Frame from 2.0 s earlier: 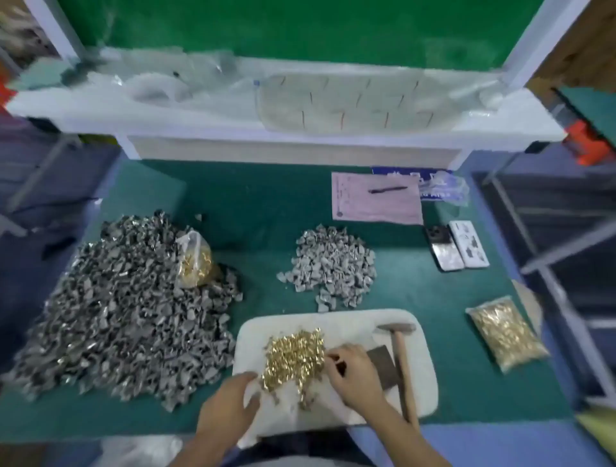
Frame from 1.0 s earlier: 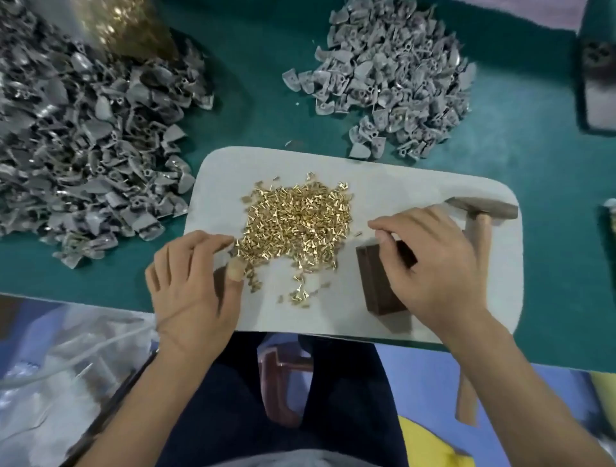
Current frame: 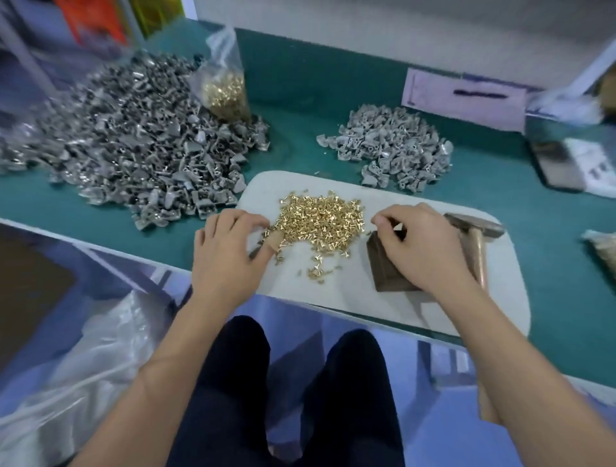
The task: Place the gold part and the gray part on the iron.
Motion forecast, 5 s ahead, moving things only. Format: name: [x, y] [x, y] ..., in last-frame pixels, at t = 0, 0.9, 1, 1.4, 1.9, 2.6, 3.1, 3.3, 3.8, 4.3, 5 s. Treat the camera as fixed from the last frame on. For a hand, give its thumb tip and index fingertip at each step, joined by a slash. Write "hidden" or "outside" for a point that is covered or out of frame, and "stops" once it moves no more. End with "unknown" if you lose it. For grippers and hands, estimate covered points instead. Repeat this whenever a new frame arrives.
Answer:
small gray metal part: hidden hidden hidden [372, 178] [371, 169] [432, 231] [415, 262] [427, 269] [425, 267] [415, 269] [418, 275]
tiny gold rivet: hidden hidden [279, 207] [349, 194] [349, 210] [380, 247] [391, 249] [410, 261] hidden hidden [420, 269]
left hand: [278, 234]/[267, 225] [279, 218]/[272, 227] [285, 202]/[279, 216] [349, 193]/[350, 201] [347, 203]/[351, 212] [380, 246]/[384, 252] [390, 246]/[392, 258] [404, 258]/[411, 262] [413, 259]/[439, 257] [405, 258]/[440, 249] [419, 271]/[420, 264]
right hand: [383, 218]/[375, 224] [385, 211]/[378, 220] [388, 210]/[380, 217] [387, 184]/[379, 179] [379, 169]/[375, 173] [433, 234]/[425, 233] [418, 247]/[409, 251] [454, 250]/[440, 239] [486, 290]/[480, 289] [470, 270]/[468, 264] [425, 270]/[420, 272]

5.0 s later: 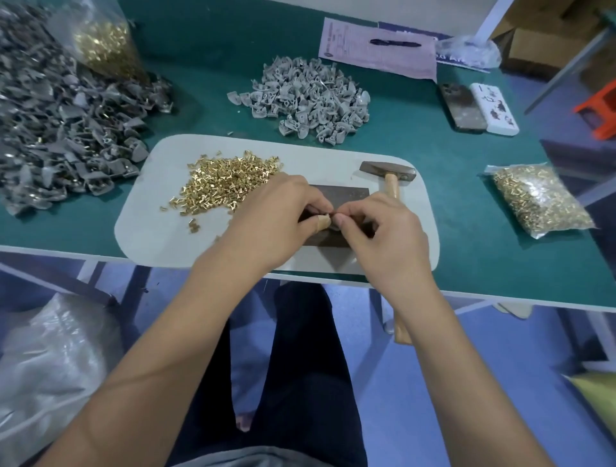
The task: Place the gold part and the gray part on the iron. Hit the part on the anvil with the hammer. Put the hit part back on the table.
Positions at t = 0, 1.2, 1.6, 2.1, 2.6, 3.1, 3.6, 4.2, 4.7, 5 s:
wooden-handled hammer: [392, 188] [392, 188] [416, 197] [397, 206] [381, 217] [378, 220] [392, 203] [407, 240] stops
small gray metal part: [333, 221] [334, 218] [338, 215] [338, 214] [335, 217] [334, 218] [336, 212] [167, 200] [89, 199] [93, 203]
left hand: [332, 217]/[334, 211] [326, 216]/[327, 214] [325, 211]/[327, 212] [329, 212]/[331, 210] [328, 210]/[329, 210] [326, 207]/[326, 211] [325, 212]/[327, 212] [158, 207]/[157, 200] [76, 204]/[60, 192] [162, 216]/[167, 204]
right hand: [338, 216]/[333, 218] [349, 193]/[349, 214] [419, 208]/[415, 207] [402, 210]/[392, 216] [396, 223]/[390, 232] [391, 224]/[384, 227] [409, 238]/[395, 198] [176, 195]/[171, 195] [90, 189]/[92, 194] [202, 156]/[200, 164]

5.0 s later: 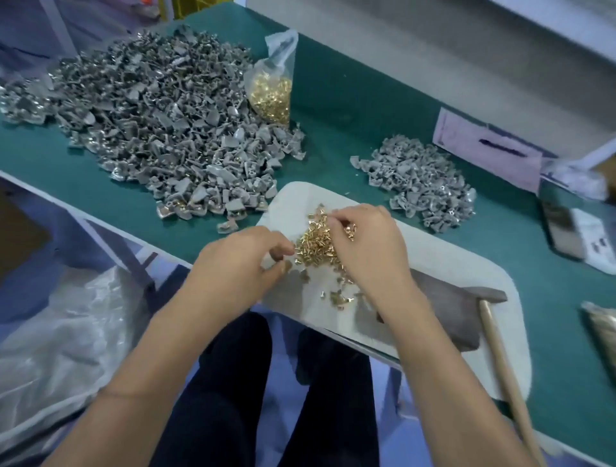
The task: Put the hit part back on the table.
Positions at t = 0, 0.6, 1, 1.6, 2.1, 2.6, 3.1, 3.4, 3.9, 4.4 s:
small gray metal part: hidden hidden hidden hidden hidden hidden hidden [412, 206] [445, 224] [429, 314]
tiny gold rivet: hidden hidden [371, 285] [431, 266] [454, 260] [449, 261] [448, 258] [445, 254] [456, 255] [468, 300]
left hand: [285, 260]/[292, 251] [362, 294]/[359, 291] [372, 285]/[367, 280] [439, 250]/[432, 253] [409, 214]/[417, 212] [409, 205]/[412, 202] [419, 216]/[424, 202] [416, 208]/[414, 196] [449, 222]/[449, 221] [443, 302]/[424, 305]
right hand: [336, 218]/[327, 222] [430, 264]/[420, 259] [425, 266]/[416, 262] [431, 273]/[441, 265] [453, 264]/[458, 265] [447, 264]/[450, 264] [446, 262]/[454, 254] [446, 258]/[448, 250] [457, 259]/[459, 248] [468, 306]/[468, 304]

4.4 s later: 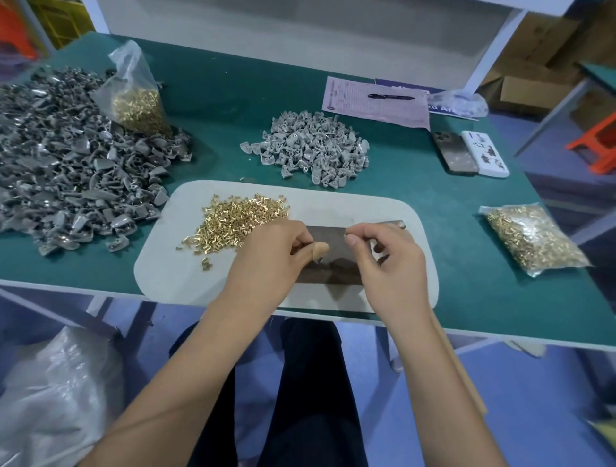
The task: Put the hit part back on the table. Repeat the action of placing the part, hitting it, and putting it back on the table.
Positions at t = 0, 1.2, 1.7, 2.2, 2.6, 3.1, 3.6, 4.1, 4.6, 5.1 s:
wooden-handled hammer: [436, 323] [436, 323] [436, 323] [436, 323] [412, 239] [373, 231] [358, 237] [362, 243] [371, 238] [454, 319]
tiny gold rivet: [346, 234] [317, 245] [315, 247] [321, 250] [321, 250] [321, 249] [321, 250] [321, 250] [322, 251] [309, 251]
left hand: [326, 244]/[312, 252] [311, 251]/[315, 248] [309, 251]/[313, 246] [314, 249]/[313, 246] [312, 249]/[312, 245] [313, 248]/[312, 244] [314, 246]/[312, 243] [312, 244]/[312, 242] [313, 244]/[312, 242] [296, 255]/[298, 255]
right hand: [350, 240]/[346, 237] [322, 246]/[315, 249] [323, 240]/[313, 246] [341, 237]/[342, 226] [420, 241]/[424, 254] [384, 237]/[373, 226] [370, 244]/[360, 228] [372, 254]/[364, 239] [381, 251]/[375, 234] [373, 243]/[362, 230]

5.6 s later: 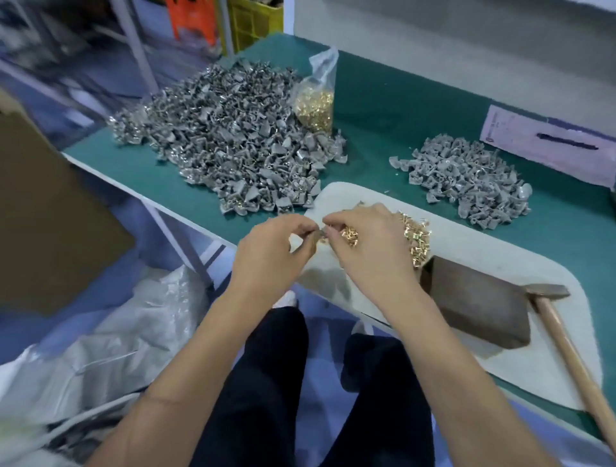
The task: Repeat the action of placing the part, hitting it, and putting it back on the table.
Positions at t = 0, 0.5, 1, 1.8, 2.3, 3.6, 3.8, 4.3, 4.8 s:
small gray metal part: [322, 232] [277, 216] hidden hidden hidden hidden hidden hidden hidden
small heap of gray metal parts: [465, 179] [465, 179] [465, 179] [462, 184] [456, 195] [458, 200] [457, 203] [459, 213] [446, 211]
left hand: [315, 234]/[317, 234] [271, 208]/[267, 197] [350, 177]/[355, 184] [474, 138]/[463, 124] [463, 155]/[463, 151] [439, 166]/[433, 150] [448, 170]/[451, 157] [446, 175]/[455, 173] [443, 155]/[442, 158]
right hand: [328, 228]/[324, 222] [287, 182]/[284, 186] [383, 170]/[378, 185] [497, 133]/[494, 133] [472, 157]/[467, 157] [487, 164]/[490, 164] [471, 168]/[469, 165] [469, 182]/[465, 180] [452, 161]/[442, 157]

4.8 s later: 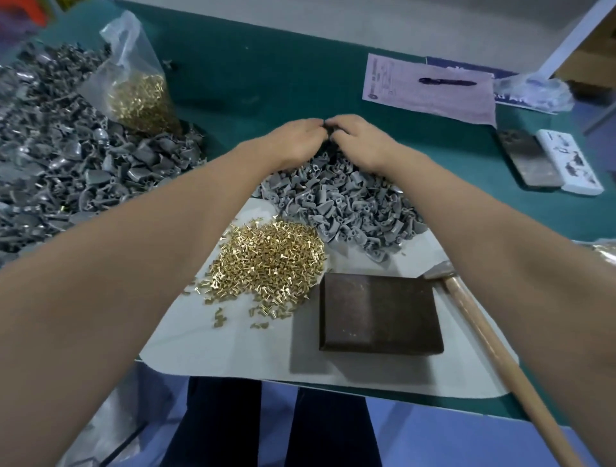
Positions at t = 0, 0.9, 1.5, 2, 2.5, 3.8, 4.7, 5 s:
small gray metal part: hidden hidden hidden [157, 326] [132, 336] [369, 319] [358, 318] [359, 319]
small heap of gray metal parts: [339, 200] [366, 204] stops
tiny gold rivet: hidden hidden hidden hidden [179, 291] [402, 316] [359, 309] [359, 311]
left hand: [320, 131]/[324, 134] [169, 247]/[197, 233] [145, 269]/[176, 255] [162, 341]/[161, 296] [138, 341]/[135, 316] [371, 323]/[364, 309] [353, 319]/[361, 314] [355, 317]/[359, 312]
right hand: [333, 136]/[324, 130] [234, 187]/[236, 183] [294, 196]/[294, 198] [159, 328]/[170, 311] [178, 284]/[190, 287] [402, 312]/[403, 321] [368, 307]/[360, 307] [372, 312]/[362, 316]

